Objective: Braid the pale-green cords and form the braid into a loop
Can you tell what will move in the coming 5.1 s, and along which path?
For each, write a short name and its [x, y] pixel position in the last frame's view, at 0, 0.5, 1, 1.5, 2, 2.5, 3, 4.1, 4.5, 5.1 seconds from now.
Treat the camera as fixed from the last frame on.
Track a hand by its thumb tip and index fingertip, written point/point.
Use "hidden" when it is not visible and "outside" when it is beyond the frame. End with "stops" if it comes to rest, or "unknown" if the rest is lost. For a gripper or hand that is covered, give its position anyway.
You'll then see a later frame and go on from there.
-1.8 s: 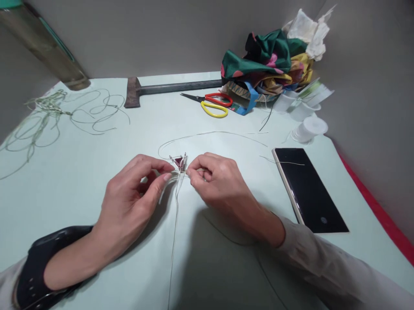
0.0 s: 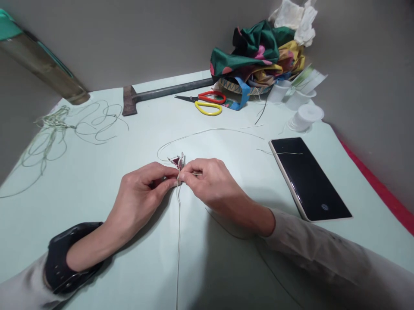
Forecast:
left hand: [177, 177]/[182, 178] [180, 176]/[183, 177] [178, 176]/[181, 179] [176, 175]/[179, 180] [173, 177]/[174, 183] [178, 178]/[179, 178] [176, 175]/[180, 178] [180, 180]/[179, 183] [182, 181]/[182, 180] [177, 180]/[179, 187]
right hand: [186, 174]/[184, 186] [181, 174]/[180, 186] [183, 177]/[180, 186] [185, 181]/[181, 190] [184, 181]/[179, 191] [183, 176]/[179, 186] [184, 178]/[183, 190] [187, 179]/[184, 189] [187, 182]/[184, 194] [190, 186]/[189, 197]

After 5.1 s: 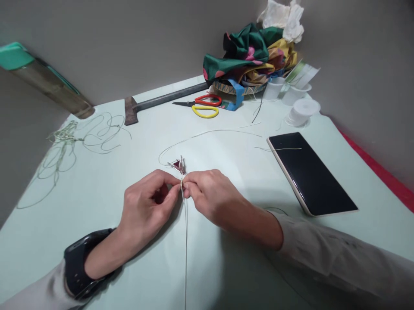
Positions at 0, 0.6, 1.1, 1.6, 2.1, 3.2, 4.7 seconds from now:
left hand: [177, 183]/[179, 189] [180, 183]/[178, 185] [183, 179]/[175, 185] [182, 180]/[174, 181] [182, 181]/[174, 178] [192, 189]/[182, 189] [169, 188]/[186, 182]
right hand: [190, 188]/[189, 199] [191, 181]/[182, 182] [189, 179]/[185, 175] [183, 181]/[182, 178] [186, 187]/[183, 177] [193, 185]/[189, 183] [196, 178]/[190, 191]

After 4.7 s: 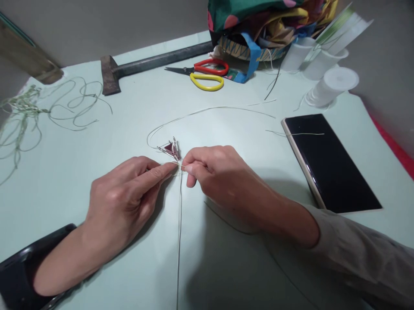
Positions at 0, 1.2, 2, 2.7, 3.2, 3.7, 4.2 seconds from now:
pale-green braiding cords: [180, 172] [176, 184] [177, 178] [175, 180] stops
left hand: [160, 177]/[181, 169] [183, 182]/[187, 186] [178, 176]/[186, 162] [177, 176]/[188, 170] [179, 178]/[186, 172] [178, 176]/[181, 177] [176, 177]/[176, 178]
right hand: [193, 165]/[186, 180] [182, 175]/[183, 196] [188, 170]/[186, 170] [186, 173]/[185, 180] [179, 178]/[179, 166] [180, 176]/[170, 160] [181, 179]/[166, 152]

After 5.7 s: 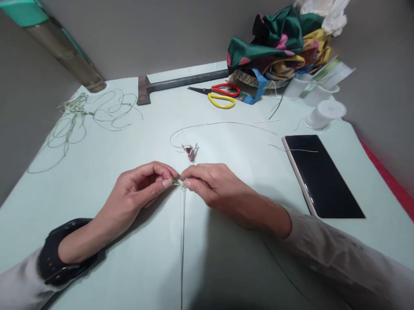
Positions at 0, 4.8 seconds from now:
right hand: [185, 179]/[182, 189] [181, 181]/[199, 200]

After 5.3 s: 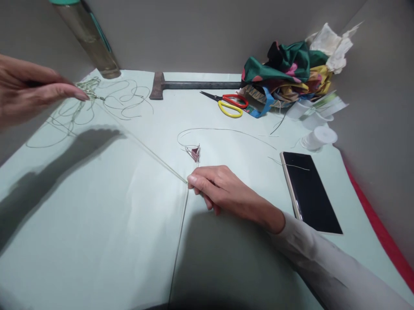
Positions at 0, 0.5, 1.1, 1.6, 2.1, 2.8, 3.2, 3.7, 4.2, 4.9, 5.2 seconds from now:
pale-green braiding cords: [187, 183] [187, 185] [192, 190] [192, 192] [189, 191] [174, 177] [190, 182] [193, 180] [193, 173] [198, 180] [225, 194]
right hand: [188, 175]/[200, 197] [187, 173]/[196, 196] [189, 174]/[195, 187] [203, 181]/[194, 170] [202, 181]/[194, 169] [169, 178]/[163, 167] [196, 166]/[197, 159] [215, 155]/[216, 150] [220, 135]/[220, 129] [308, 95]/[302, 89] unknown

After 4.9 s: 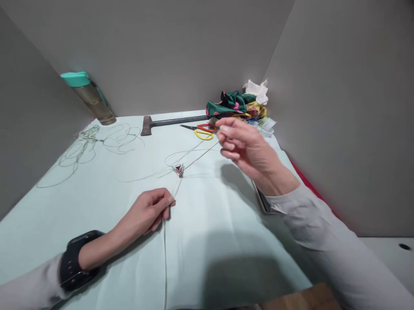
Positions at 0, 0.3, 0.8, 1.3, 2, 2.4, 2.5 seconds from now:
pale-green braiding cords: [179, 185] [186, 182] [205, 197] [314, 247] [311, 234] [357, 258] [364, 260]
left hand: [178, 197]/[172, 208] [179, 201]/[173, 209] [174, 209]/[167, 220] [201, 207]/[204, 198] [296, 233]/[308, 243] [386, 268]/[367, 271] [394, 269]/[370, 272]

